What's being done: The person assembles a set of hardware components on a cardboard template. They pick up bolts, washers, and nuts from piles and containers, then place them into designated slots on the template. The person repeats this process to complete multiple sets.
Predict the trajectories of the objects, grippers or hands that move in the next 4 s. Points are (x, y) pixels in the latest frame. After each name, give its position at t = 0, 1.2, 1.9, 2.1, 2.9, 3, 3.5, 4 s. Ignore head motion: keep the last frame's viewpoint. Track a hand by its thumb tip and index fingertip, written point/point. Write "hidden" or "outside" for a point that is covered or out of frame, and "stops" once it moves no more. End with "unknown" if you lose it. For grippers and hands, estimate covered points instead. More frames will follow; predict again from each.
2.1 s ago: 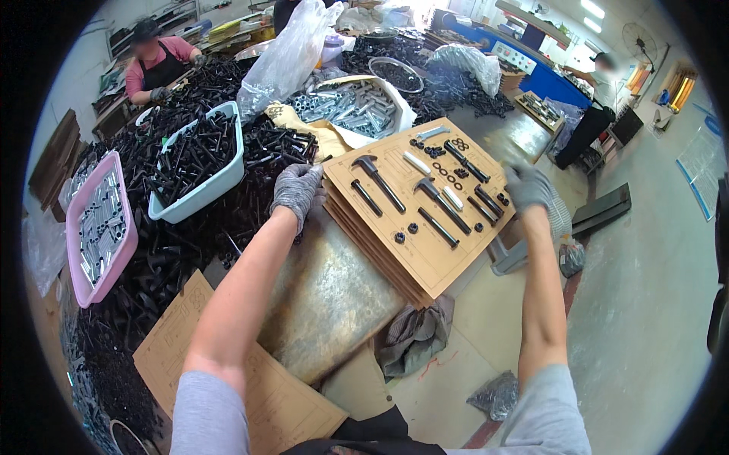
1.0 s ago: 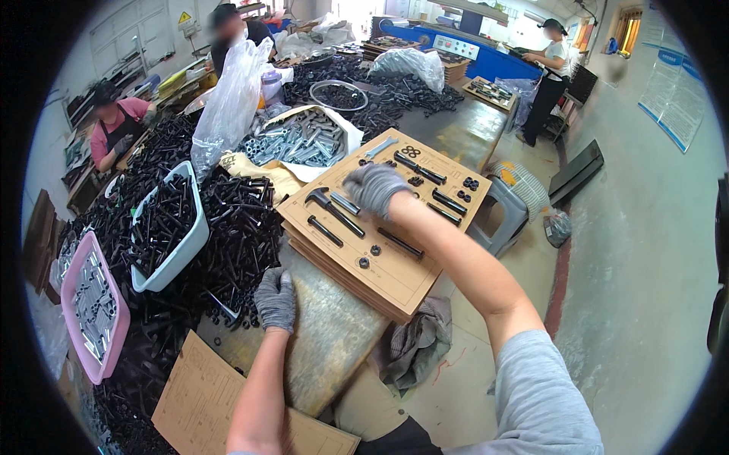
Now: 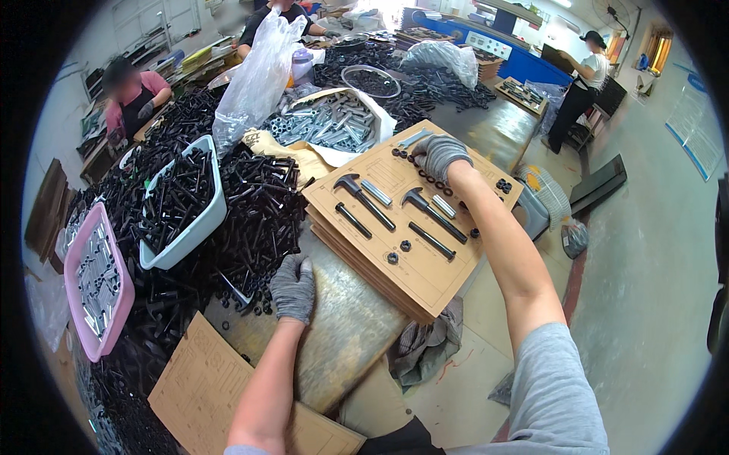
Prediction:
stack of printed cardboard templates: (231, 400) (231, 400) (231, 400) (231, 400) (231, 400) (231, 400) outside outside
left hand: (306, 261)/(304, 260) (304, 263)/(302, 263) (299, 262)/(298, 262) (296, 261)/(297, 262) (288, 268)/(289, 261) (284, 277)/(288, 269) outside/(183, 446) outside/(189, 447)
right hand: (421, 158)/(415, 155) (417, 161)/(419, 157) (484, 138)/(477, 133) (518, 165)/(515, 162) (459, 236)/(458, 221) (402, 341)/(397, 323) (338, 444)/(334, 410) outside/(336, 428)

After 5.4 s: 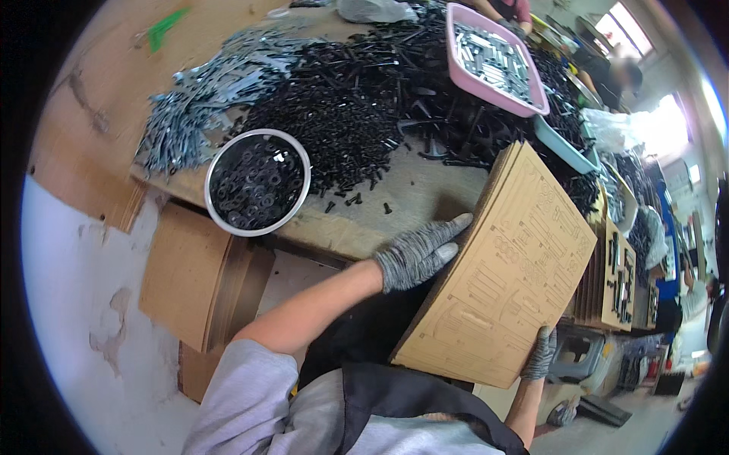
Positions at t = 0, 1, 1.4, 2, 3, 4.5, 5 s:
stack of printed cardboard templates: (507, 271) (455, 266) stops
bunch of medium black bolts: hidden hidden hidden (577, 206) (470, 220) (482, 205) (480, 206)
left hand: (452, 247)/(461, 216) (448, 214)/(450, 185) unknown
right hand: (544, 327)/(543, 313) (550, 225)/(553, 223) (554, 197)/(567, 189) (566, 206)/(568, 199) (494, 226)/(492, 218) (492, 220)/(494, 210) (483, 217)/(485, 206)

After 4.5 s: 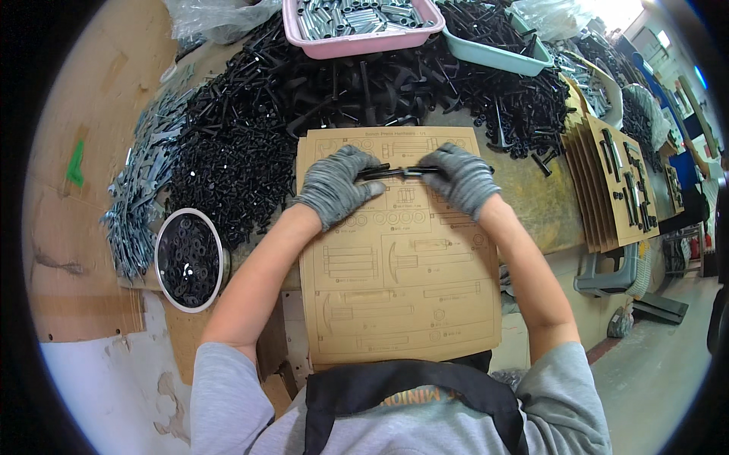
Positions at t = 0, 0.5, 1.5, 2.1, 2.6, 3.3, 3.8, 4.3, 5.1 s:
first bunch of short black screws: hidden hidden (259, 166) (410, 219) (402, 229) (414, 211) (410, 202) (411, 194) (410, 192)
left hand: (373, 180)/(365, 160) (376, 184)/(372, 170) (255, 178)/(260, 157) (407, 228)/(405, 215) (384, 214)/(380, 199) (402, 209)/(392, 201) (395, 220)/(391, 209) (393, 204)/(384, 198) (411, 203)/(404, 183)
right hand: (428, 176)/(427, 164) (413, 180)/(413, 165) (491, 187)/(489, 176) (439, 215)/(435, 205) (429, 235)/(430, 229) (428, 209)/(427, 201) (422, 215)/(423, 207) (423, 190)/(418, 182) (421, 192)/(420, 185)

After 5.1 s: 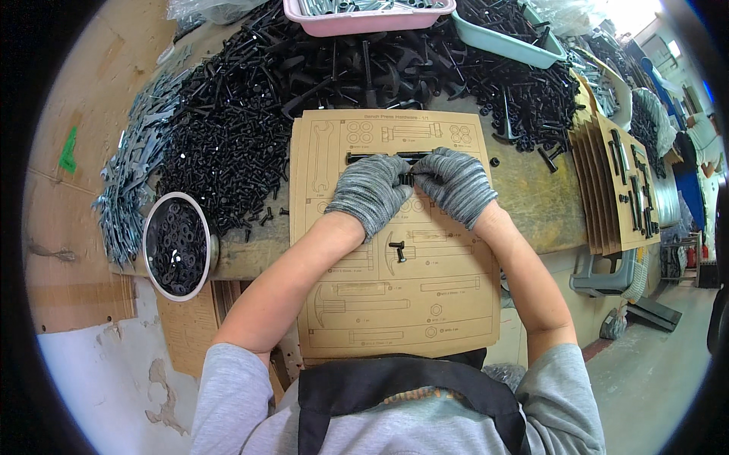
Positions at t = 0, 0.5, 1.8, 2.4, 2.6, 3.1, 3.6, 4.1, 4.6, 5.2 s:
second bunch of short black screws: (399, 250) (402, 246) (364, 185) (356, 187) (351, 184) (362, 180) stops
left hand: (409, 190)/(402, 169) (397, 246)/(401, 234) (267, 226)/(265, 214) (340, 187)/(332, 181) (348, 194)/(337, 187) (358, 193)/(355, 172) (365, 192)/(366, 171) (148, 157)/(146, 153) (162, 150)/(161, 144) (207, 135)/(210, 113)
right hand: (419, 178)/(419, 171) (399, 266)/(410, 246) (293, 210)/(289, 197) (356, 171)/(361, 160) (350, 178)/(363, 169) (373, 179)/(376, 172) (380, 180)/(377, 172) (433, 242)/(436, 238) (433, 242)/(436, 239) (306, 194)/(310, 142)

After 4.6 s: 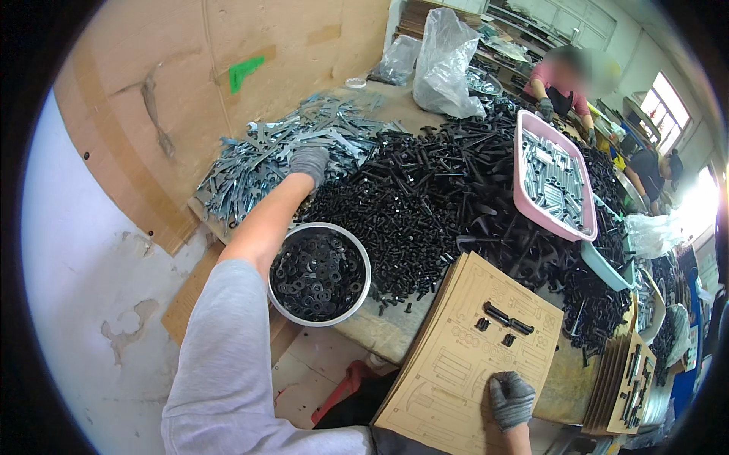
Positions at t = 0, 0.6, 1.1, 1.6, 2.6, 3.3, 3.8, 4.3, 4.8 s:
flat silver wrench: hidden (466, 272) (480, 292) (485, 262) (484, 304) (469, 296) stops
small bunch of silver wrenches: hidden (446, 236) (464, 279) (362, 159) hidden hidden hidden hidden hidden
left hand: (319, 162)/(319, 156) (456, 242)/(454, 220) (479, 289)/(478, 268) (382, 164)/(377, 159) (474, 317)/(475, 306) (459, 322)/(447, 313) (401, 194)/(416, 187) (390, 187)/(399, 180) (484, 244)/(480, 233)
right hand: (495, 382)/(497, 381) (473, 319)/(488, 286) (477, 310)/(479, 300) (475, 286)/(477, 286) (495, 290)/(492, 280) (477, 277)/(476, 269) (458, 233)/(458, 224) (426, 222)/(427, 212) (519, 250)/(512, 243)

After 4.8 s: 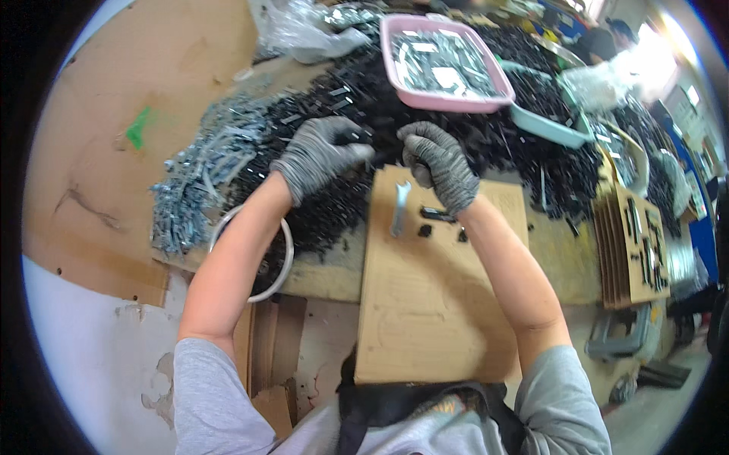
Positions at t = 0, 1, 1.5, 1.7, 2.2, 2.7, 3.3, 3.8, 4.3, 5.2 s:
pair of long black bolts: (359, 136) (506, 241) stops
long black hex bolt: (408, 142) (534, 251) (535, 250) (530, 257) (510, 256) (507, 260) stops
left hand: (370, 152)/(365, 144) (493, 243)/(495, 230) (485, 238)/(487, 227) (468, 240)/(468, 231) (490, 267)/(485, 250) (489, 265)/(483, 255) (284, 132)/(285, 128) (272, 142)/(270, 132) (260, 125)/(258, 118) (418, 342)/(417, 333)
right hand: (408, 140)/(403, 138) (518, 253)/(523, 242) (523, 252)/(527, 242) (527, 264)/(523, 250) (520, 269)/(526, 255) (517, 270)/(522, 257) (539, 275)/(541, 270) (534, 274)/(536, 270) (538, 275)/(538, 272) (447, 359)/(446, 346)

